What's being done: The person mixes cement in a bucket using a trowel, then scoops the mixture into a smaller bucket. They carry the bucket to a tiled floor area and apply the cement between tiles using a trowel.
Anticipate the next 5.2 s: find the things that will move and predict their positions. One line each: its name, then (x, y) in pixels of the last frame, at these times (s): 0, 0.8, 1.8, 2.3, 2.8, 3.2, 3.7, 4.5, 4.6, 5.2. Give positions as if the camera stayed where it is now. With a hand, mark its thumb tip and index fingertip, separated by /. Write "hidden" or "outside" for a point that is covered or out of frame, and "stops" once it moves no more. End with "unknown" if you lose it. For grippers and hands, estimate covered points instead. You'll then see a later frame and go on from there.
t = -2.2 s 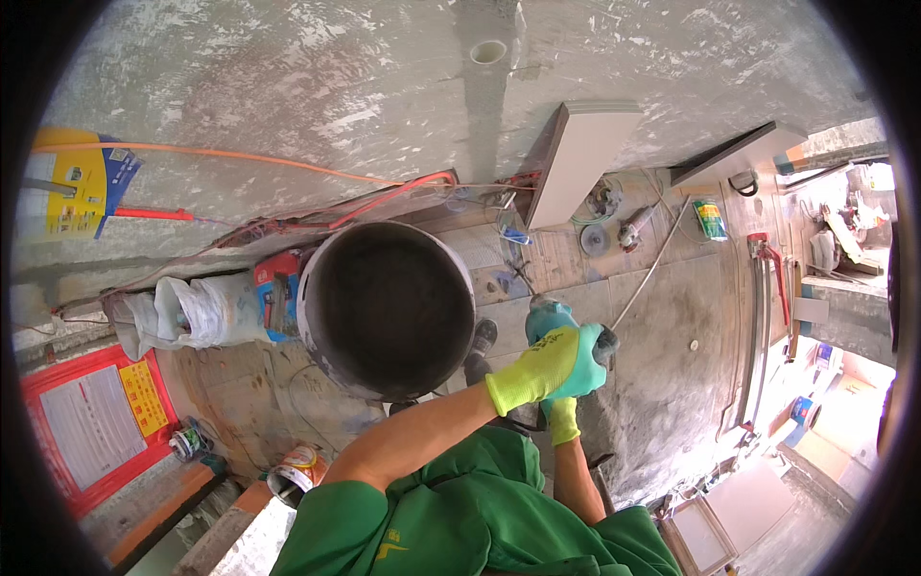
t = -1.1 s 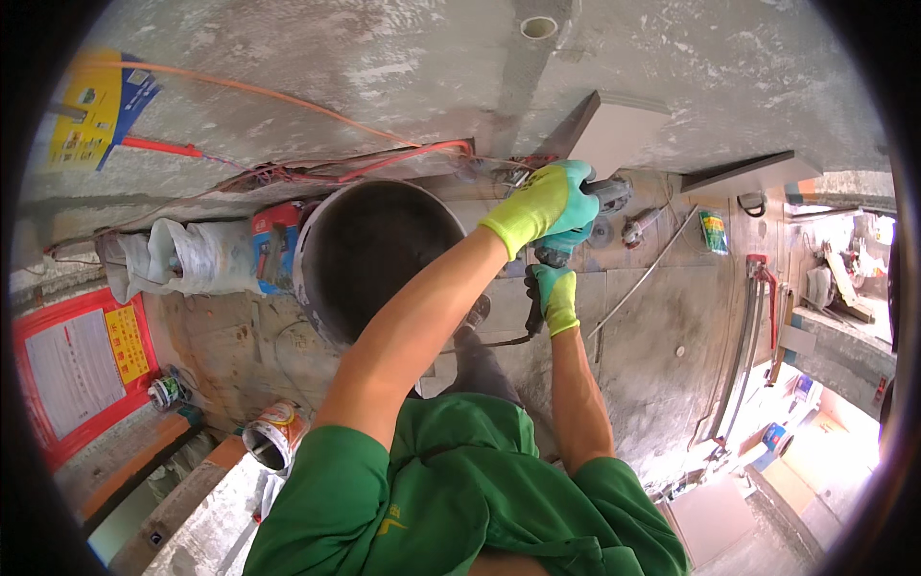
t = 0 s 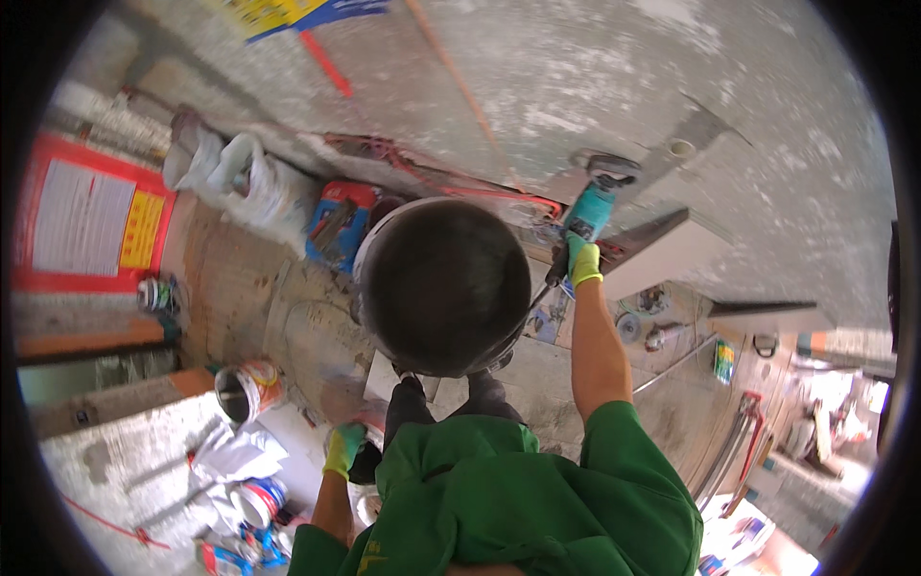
left hand: (360, 426)/(363, 427) (401, 392)/(400, 388) (329, 337)/(328, 336) (347, 242)/(354, 244) (291, 269)/(288, 270) (322, 319)/(328, 319) (348, 331)/(347, 329) (308, 327)/(306, 325) (301, 317)/(304, 314) (314, 351)/(317, 351)
right hand: (568, 230)/(567, 232) (582, 228)/(575, 241) (435, 488)/(423, 487) (393, 447)/(393, 438) (304, 459)/(302, 453) (317, 457)/(317, 453) (294, 460)/(295, 455) (282, 440)/(283, 435) (282, 439)/(283, 434) (288, 450)/(290, 446)

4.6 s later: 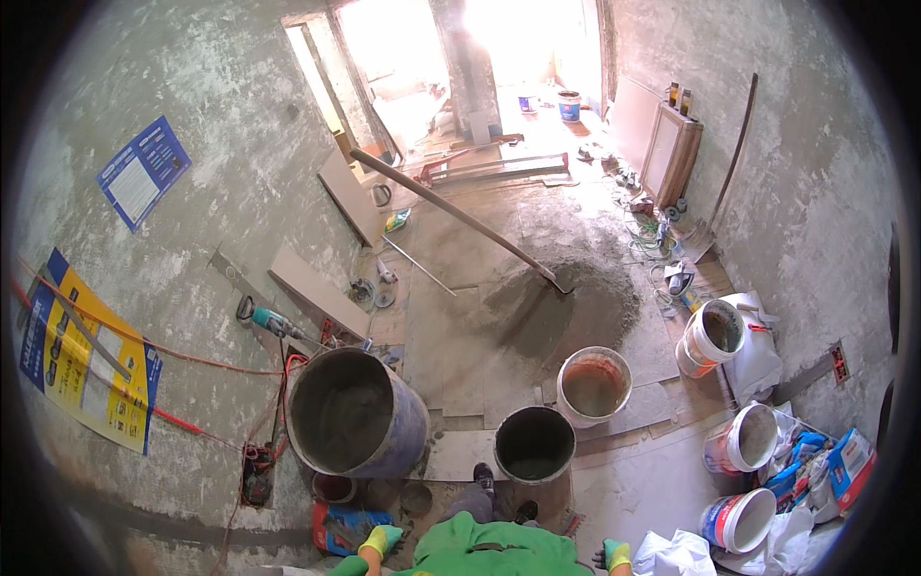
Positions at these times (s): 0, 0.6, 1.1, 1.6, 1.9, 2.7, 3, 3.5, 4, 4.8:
left hand: (400, 533)/(401, 533) (412, 505)/(417, 505) (401, 528)/(404, 532) stops
right hand: (603, 541)/(599, 544) (597, 525)/(594, 527) (579, 526)/(575, 529) (572, 529)/(568, 532) (572, 532)/(569, 534) (567, 532)/(565, 535) stops

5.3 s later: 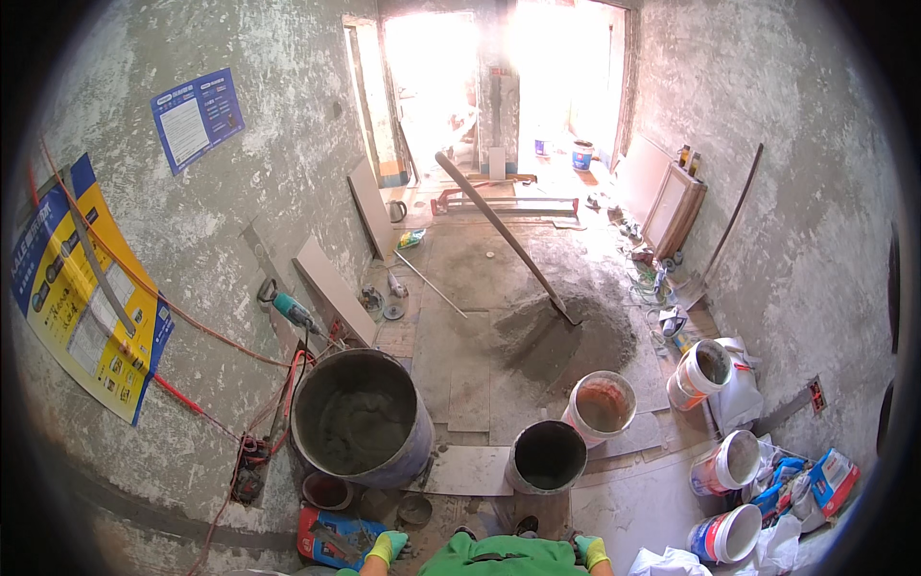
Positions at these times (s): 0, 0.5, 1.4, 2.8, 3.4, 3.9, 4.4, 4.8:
left hand: (407, 536)/(409, 539) (408, 536)/(412, 536) (407, 533)/(409, 536) (409, 533)/(412, 536) (401, 538)/(404, 535) (409, 531)/(412, 534) (437, 522)/(440, 527) (507, 502)/(504, 507)
right hand: (574, 539)/(572, 543) (576, 538)/(572, 542) (575, 537)/(571, 542) (574, 540)/(571, 545) (575, 544)/(577, 547) (579, 551)/(574, 559) (595, 554)/(591, 557) (550, 562)/(545, 566)

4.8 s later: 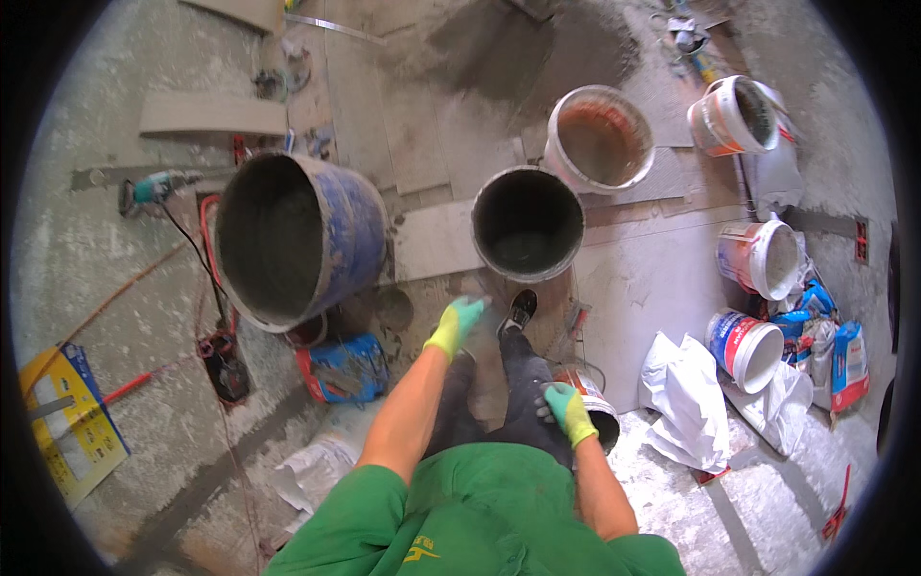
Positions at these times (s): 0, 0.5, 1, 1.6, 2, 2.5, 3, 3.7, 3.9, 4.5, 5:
small cement-coated bucket with dark interior: (528, 223) (526, 224) (440, 206) (414, 201) stops
long-bladed trowel with wooden handle: hidden hidden hidden hidden hidden (549, 204) (568, 211) (585, 212) (592, 216) (568, 236) (573, 238)
cement-coated ladle with round bowl: (391, 308) (391, 308) (391, 308) (391, 308) (391, 308) (391, 308) (395, 303) (391, 328) (339, 354) (295, 388) (300, 386)
left hand: (482, 300)/(481, 306) (507, 259)/(508, 265) (428, 254)/(435, 255) (393, 243)/(406, 249) (405, 245)/(406, 252) (383, 283)/(380, 280) (403, 271)/(402, 267) (392, 304)/(391, 305) (349, 350)/(350, 354) (282, 399)/(284, 397) (279, 398)/(284, 397)
right hand: (545, 389)/(541, 390) (532, 404)/(527, 408) (520, 361)/(510, 368) (557, 180)/(548, 185) (555, 160)/(542, 166) (550, 188)/(541, 197) (554, 193)/(549, 191) (567, 190)/(564, 184) (572, 192)/(568, 191) (556, 221)/(558, 223) (564, 220)/(565, 217)

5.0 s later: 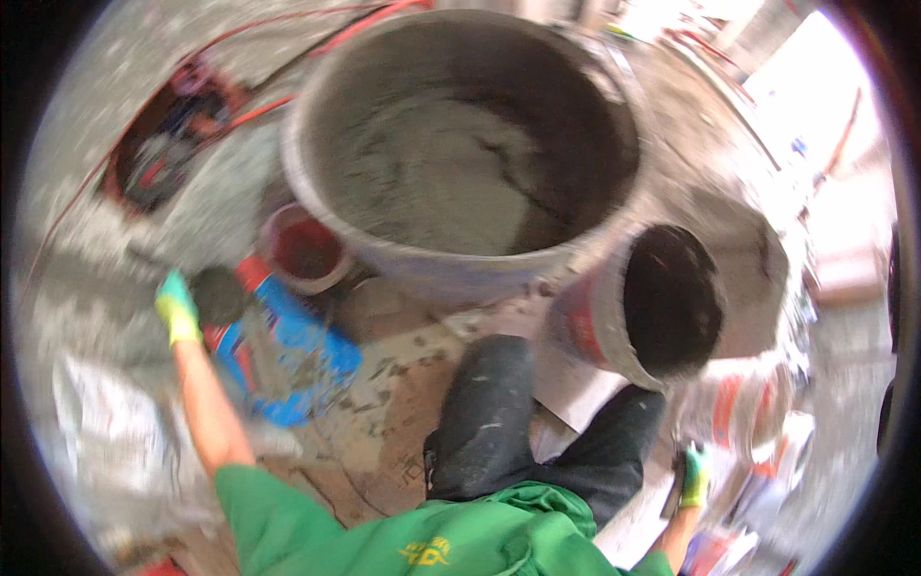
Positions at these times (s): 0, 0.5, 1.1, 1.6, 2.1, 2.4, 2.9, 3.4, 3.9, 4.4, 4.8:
long-bladed trowel with wooden handle: (679, 468) (723, 386) (772, 336) (731, 436) outside (766, 470) (641, 110) (468, 119) (418, 172) (429, 147) (619, 147)
left hand: (175, 271)/(179, 277) (278, 172)/(290, 168) (278, 166)/(293, 167) (284, 162)/(294, 166) (315, 129)/(321, 132) (262, 127)/(264, 132) (302, 161)/(297, 178) (317, 162)/(313, 181) (312, 171)/(306, 181) (309, 167)/(305, 182) (305, 174)/(299, 189)
right hand: (689, 448)/(688, 445) (706, 432)/(717, 429) (730, 411)/(738, 408) (687, 481)/(690, 476) outside (713, 499)/(714, 497) (696, 191)/(709, 183) (502, 135)/(506, 135) (396, 197)/(393, 200) (424, 180)/(430, 187) (649, 227)/(647, 235)

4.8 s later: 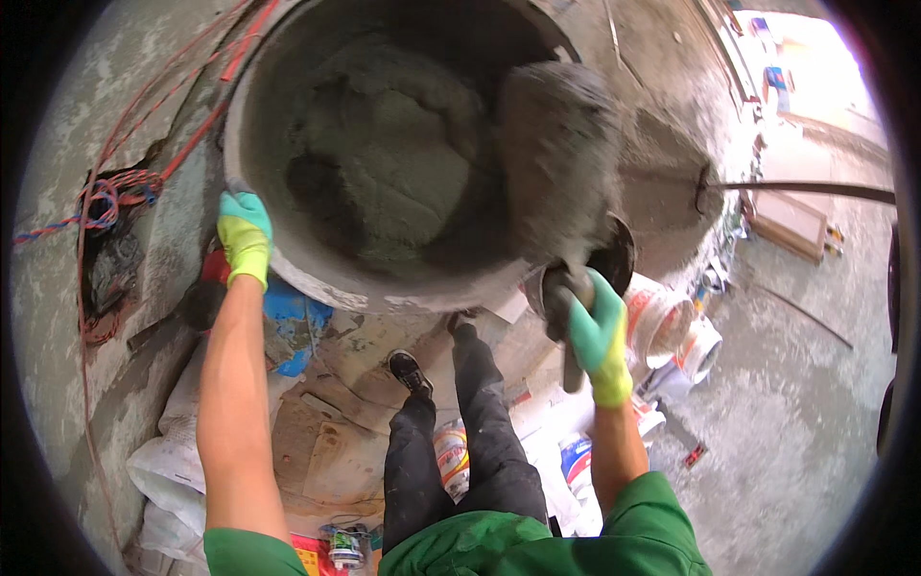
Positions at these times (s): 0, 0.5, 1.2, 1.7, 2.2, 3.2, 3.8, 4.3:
long-bladed trowel with wooden handle: (561, 194) (596, 289) (476, 72) (374, 90) (428, 67) (626, 278) (404, 161) (349, 148)
right hand: (561, 297)/(560, 291) (567, 327)/(570, 331) (505, 109)/(515, 108) (366, 116)/(363, 118) (420, 128)/(427, 135) (589, 340)/(588, 339) (422, 180)/(423, 183) (349, 190)/(354, 197)

